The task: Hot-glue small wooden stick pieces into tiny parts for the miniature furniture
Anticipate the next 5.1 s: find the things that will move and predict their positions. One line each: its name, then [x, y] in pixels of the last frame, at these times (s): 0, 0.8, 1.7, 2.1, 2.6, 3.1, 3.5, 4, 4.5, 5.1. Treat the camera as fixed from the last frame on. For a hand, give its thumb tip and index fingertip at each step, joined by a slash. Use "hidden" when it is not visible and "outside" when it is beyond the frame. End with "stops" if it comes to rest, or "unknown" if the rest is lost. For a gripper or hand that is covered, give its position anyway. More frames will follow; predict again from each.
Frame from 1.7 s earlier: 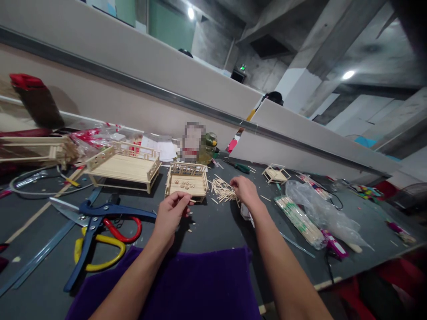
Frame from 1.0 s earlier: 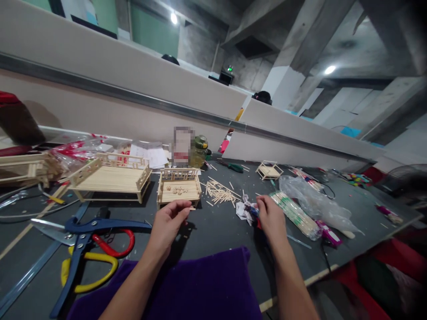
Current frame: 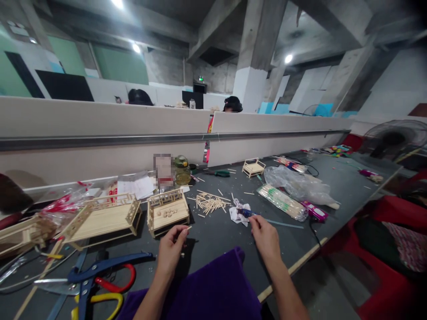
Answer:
left hand: [190, 229]/[189, 229] [197, 226]/[201, 227] [194, 226]/[199, 227] stops
right hand: [251, 220]/[250, 220] [219, 215]/[222, 212] [213, 209]/[211, 209] [210, 209]/[209, 211] [209, 211]/[208, 214] [209, 200]/[210, 203] [210, 196]/[211, 200] [212, 206]/[214, 209] [205, 196]/[206, 200] [205, 199]/[205, 201]

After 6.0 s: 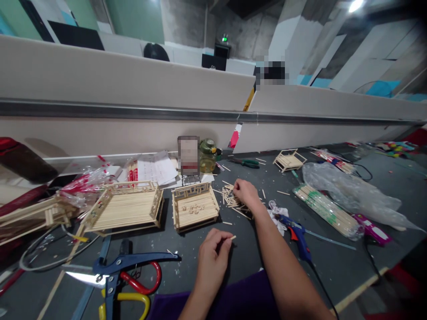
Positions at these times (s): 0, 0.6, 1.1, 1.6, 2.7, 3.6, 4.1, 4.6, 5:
short wooden stick: [233, 237] [233, 237] [232, 237] [217, 226] [185, 217] [190, 226] [191, 223] [205, 230] [205, 237]
left hand: [230, 238]/[235, 240] [230, 239]/[236, 240] [230, 238]/[235, 240] [216, 229]/[220, 229] [182, 222]/[187, 216] [189, 230]/[196, 222] [189, 227]/[196, 221] [200, 235]/[206, 233] [201, 239]/[206, 237]
right hand: [236, 189]/[234, 190] [232, 190]/[232, 189] [235, 189]/[234, 190] [230, 193]/[228, 195] [215, 248]/[212, 252] [218, 246]/[207, 253] [214, 255]/[204, 264] [219, 252]/[213, 256] [219, 252]/[216, 256]

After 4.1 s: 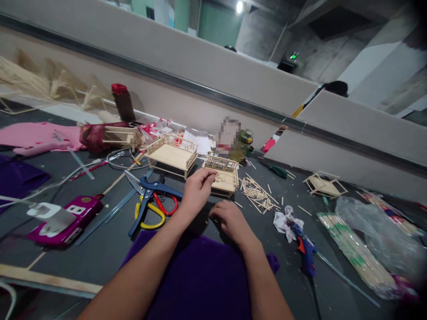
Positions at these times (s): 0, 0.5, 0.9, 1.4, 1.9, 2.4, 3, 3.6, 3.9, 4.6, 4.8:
short wooden stick: [216, 174] [221, 190] [219, 196] [220, 195] hidden hidden hidden hidden hidden hidden hidden
left hand: [213, 176]/[219, 175] [216, 192]/[221, 194] [215, 196]/[219, 198] [215, 194]/[220, 196] [215, 187]/[220, 188] [215, 187]/[220, 188] [225, 197]/[228, 198] [226, 194]/[229, 196] stops
right hand: [219, 216]/[209, 218] [225, 216]/[218, 217] [224, 217]/[220, 218] [220, 219]/[214, 217] [203, 227]/[202, 223] [233, 202]/[229, 204] [242, 204]/[238, 205] [250, 202]/[251, 193] [252, 202]/[250, 193] [262, 192]/[261, 193] [262, 194]/[261, 193]

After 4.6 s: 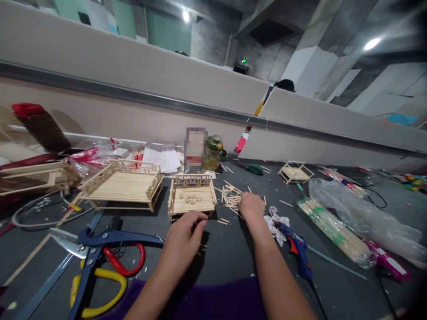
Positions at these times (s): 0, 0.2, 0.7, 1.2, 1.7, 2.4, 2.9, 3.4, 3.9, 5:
left hand: [204, 221]/[208, 222] [203, 220]/[208, 221] [199, 218]/[204, 218] [196, 214]/[202, 213] [196, 215]/[202, 215] [197, 216]/[202, 216] [197, 217]/[203, 217] [197, 217]/[203, 217] [167, 204]/[172, 200] [192, 232]/[194, 226]
right hand: [245, 201]/[244, 201] [245, 202]/[244, 201] [247, 200]/[247, 203] [207, 241]/[200, 245] [205, 246]/[198, 249] [205, 252]/[197, 248] [207, 249]/[201, 247] [209, 250]/[202, 248] [232, 216]/[229, 219] [243, 211]/[238, 205]

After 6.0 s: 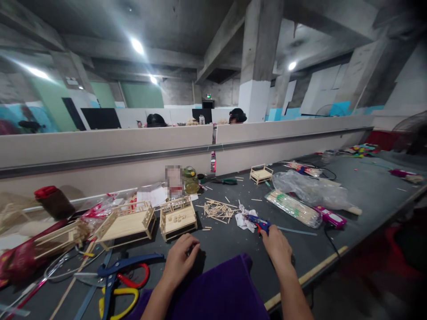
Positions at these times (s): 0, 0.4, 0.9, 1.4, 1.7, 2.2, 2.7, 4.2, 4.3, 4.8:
blue hot glue gun: [262, 224] [259, 225] [259, 225] [263, 222] [269, 217] [260, 212] [227, 212] [217, 212] stops
left hand: [199, 244]/[201, 248] [238, 236]/[240, 227] [242, 242]/[241, 228] [242, 238]/[239, 232] [242, 238]/[240, 230] [231, 229]/[231, 225] [189, 249]/[192, 249] [192, 249]/[195, 250] [193, 249]/[196, 252] [183, 252]/[186, 252]
right hand: [265, 230]/[269, 233] [263, 232]/[266, 232] [263, 232]/[265, 232] [266, 229]/[268, 228] [270, 224]/[274, 223] [260, 218]/[261, 217] [221, 217]/[221, 213] [208, 220]/[206, 225] stops

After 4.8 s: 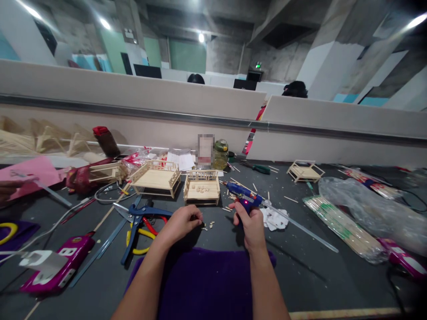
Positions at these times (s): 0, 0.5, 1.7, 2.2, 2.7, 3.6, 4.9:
blue hot glue gun: [246, 196] [244, 197] [242, 198] [243, 198] [242, 197] [230, 204] [226, 205]
left hand: [200, 221]/[202, 222] [200, 226]/[203, 228] [206, 218]/[209, 221] [202, 212]/[207, 212] [193, 227]/[198, 230] [192, 197]/[191, 193] [194, 198]/[192, 194]
right hand: [236, 202]/[231, 204] [235, 203]/[230, 206] [232, 204]/[227, 207] [232, 205]/[228, 207] [232, 205]/[228, 208] [222, 213]/[219, 216] [219, 215]/[218, 219]

